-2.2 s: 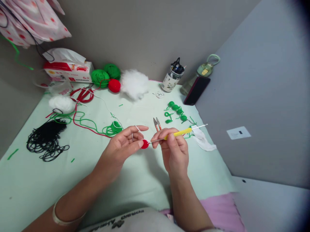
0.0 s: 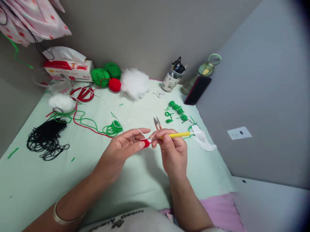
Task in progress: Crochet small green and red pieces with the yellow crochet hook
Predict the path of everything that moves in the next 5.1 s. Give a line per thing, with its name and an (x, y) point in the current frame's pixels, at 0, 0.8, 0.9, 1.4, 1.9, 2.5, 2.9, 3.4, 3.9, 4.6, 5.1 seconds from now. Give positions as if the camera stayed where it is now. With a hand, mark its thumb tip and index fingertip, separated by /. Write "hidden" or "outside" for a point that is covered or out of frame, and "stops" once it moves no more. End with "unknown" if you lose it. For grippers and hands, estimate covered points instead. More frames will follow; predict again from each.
yellow crochet hook: (177, 135) (154, 173) (166, 168) (156, 167) (175, 139) (178, 151) (181, 140) (178, 145) (173, 141) (173, 133) (179, 149)
right hand: (165, 135)/(156, 137) (150, 151)/(140, 145) (154, 149)/(145, 144) (149, 146)/(142, 141) (158, 137)/(151, 137) (158, 145)/(149, 144) (162, 139)/(154, 139) (159, 140)/(151, 138) (158, 138)/(152, 138) (162, 133)/(156, 136) (162, 145)/(152, 144)

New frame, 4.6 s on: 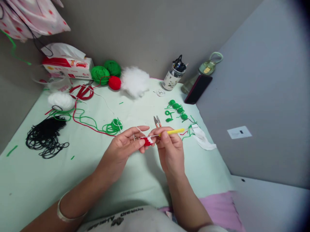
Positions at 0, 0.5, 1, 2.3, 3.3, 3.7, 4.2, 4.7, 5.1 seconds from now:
yellow crochet hook: (173, 132) (180, 148) (178, 152) (178, 137) (178, 137) (173, 137) (178, 134) (181, 147) (179, 154)
small red and white crochet piece: (148, 141) (143, 140) (142, 139) (143, 141) (140, 139) (148, 142) (145, 144) (142, 140) (142, 140)
left hand: (147, 138)/(149, 128) (145, 138)/(146, 128) (145, 136)/(147, 126) (135, 133)/(137, 126) (142, 135)/(146, 126) (149, 141)/(150, 127) (145, 139)/(148, 129) (147, 140)/(147, 129) (147, 140)/(147, 128)
right hand: (162, 131)/(156, 134) (162, 144)/(152, 143) (158, 143)/(150, 140) (163, 135)/(156, 138) (162, 135)/(156, 134) (158, 135)/(152, 135) (166, 134)/(158, 138) (164, 143)/(154, 143) (158, 146)/(150, 143)

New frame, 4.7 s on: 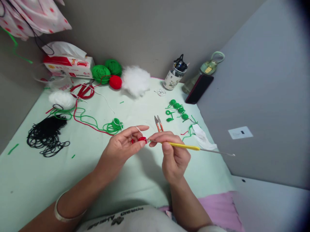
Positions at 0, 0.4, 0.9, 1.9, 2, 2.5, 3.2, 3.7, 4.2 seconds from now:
yellow crochet hook: (182, 146) (180, 154) (159, 168) (173, 138) (175, 134) (180, 143) (173, 141) (170, 139) (178, 150)
right hand: (165, 142)/(155, 142) (159, 146)/(151, 143) (152, 147)/(143, 142) (158, 134)/(152, 134) (161, 132)/(155, 133) (162, 140)/(153, 139) (154, 139)/(147, 136) (158, 135)/(151, 136) (158, 144)/(149, 141)

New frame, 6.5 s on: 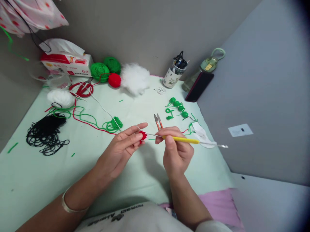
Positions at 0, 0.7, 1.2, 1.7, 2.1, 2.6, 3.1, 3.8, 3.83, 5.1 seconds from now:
yellow crochet hook: (182, 140) (174, 130) (171, 134) (168, 133) (160, 150) (123, 149) (127, 149) (123, 152) (122, 151) (114, 145)
small red and white crochet piece: (143, 135) (144, 138) (145, 139) (145, 137) (144, 130) (137, 135) (140, 138) (138, 136) (138, 136) (122, 126)
red-handled thread snips: (158, 122) (158, 122) (158, 122) (158, 122) (158, 122) (158, 122) (158, 122) (158, 122) (158, 122) (140, 125)
left hand: (145, 134)/(148, 124) (147, 135)/(149, 125) (148, 135)/(150, 123) (148, 135)/(149, 126) (143, 129)/(144, 122) (137, 130)/(138, 124) (138, 133)/(138, 130) (136, 131)/(137, 127) (136, 131)/(137, 126) (122, 122)/(120, 116)
right hand: (164, 136)/(156, 134) (161, 131)/(155, 132) (160, 131)/(154, 132) (156, 132)/(150, 131) (147, 140)/(141, 132) (148, 136)/(140, 128) (137, 135)/(135, 134) (141, 132)/(136, 134) (141, 132)/(137, 134) (145, 128)/(137, 129)

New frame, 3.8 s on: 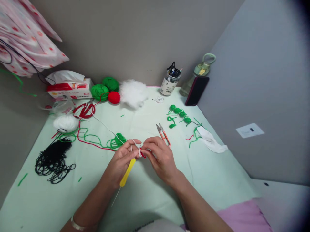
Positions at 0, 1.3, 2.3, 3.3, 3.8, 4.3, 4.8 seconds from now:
yellow crochet hook: (128, 172) (119, 166) (122, 173) (166, 149) (165, 148) (165, 152) (168, 155)
small red and white crochet piece: (142, 153) (125, 144) (132, 148) (143, 151) (145, 153) (148, 157) (148, 155)
red-handled thread snips: (163, 134) (143, 142) (140, 147) (156, 137) stops
left hand: (140, 148)/(140, 142) (125, 141)/(122, 134) (131, 145)/(130, 138) (146, 149)/(141, 137) (151, 154)/(148, 137) (149, 152)/(148, 139) (150, 153)/(147, 136)
right hand: (145, 148)/(141, 151) (148, 143)/(141, 145) (143, 147)/(141, 151) (158, 150)/(153, 147) (155, 148)/(151, 147) (150, 154)/(152, 149) (153, 153)/(146, 149)

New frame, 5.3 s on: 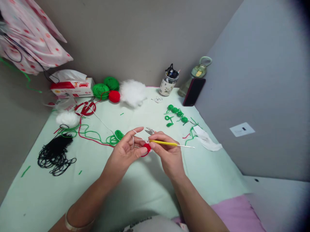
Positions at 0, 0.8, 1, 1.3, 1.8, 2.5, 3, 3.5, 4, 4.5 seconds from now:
yellow crochet hook: (165, 143) (168, 143) (171, 138) (174, 136) (174, 140) (172, 138) (170, 157) (170, 147) (171, 143) (174, 150)
left hand: (148, 146)/(144, 129) (149, 146)/(138, 125) (146, 143)/(140, 126) (146, 143)/(141, 127) (146, 145)/(140, 127) (148, 144)/(143, 128) (145, 145)/(138, 127) (147, 144)/(146, 131) (146, 143)/(147, 133) (146, 145)/(144, 132)
right hand: (150, 143)/(149, 139) (154, 143)/(149, 142) (159, 138)/(153, 139) (163, 137)/(157, 140) (159, 141)/(153, 140) (159, 140)/(154, 140) (153, 152)/(144, 149) (155, 145)/(148, 145) (158, 142)/(152, 142) (157, 148)/(148, 146)

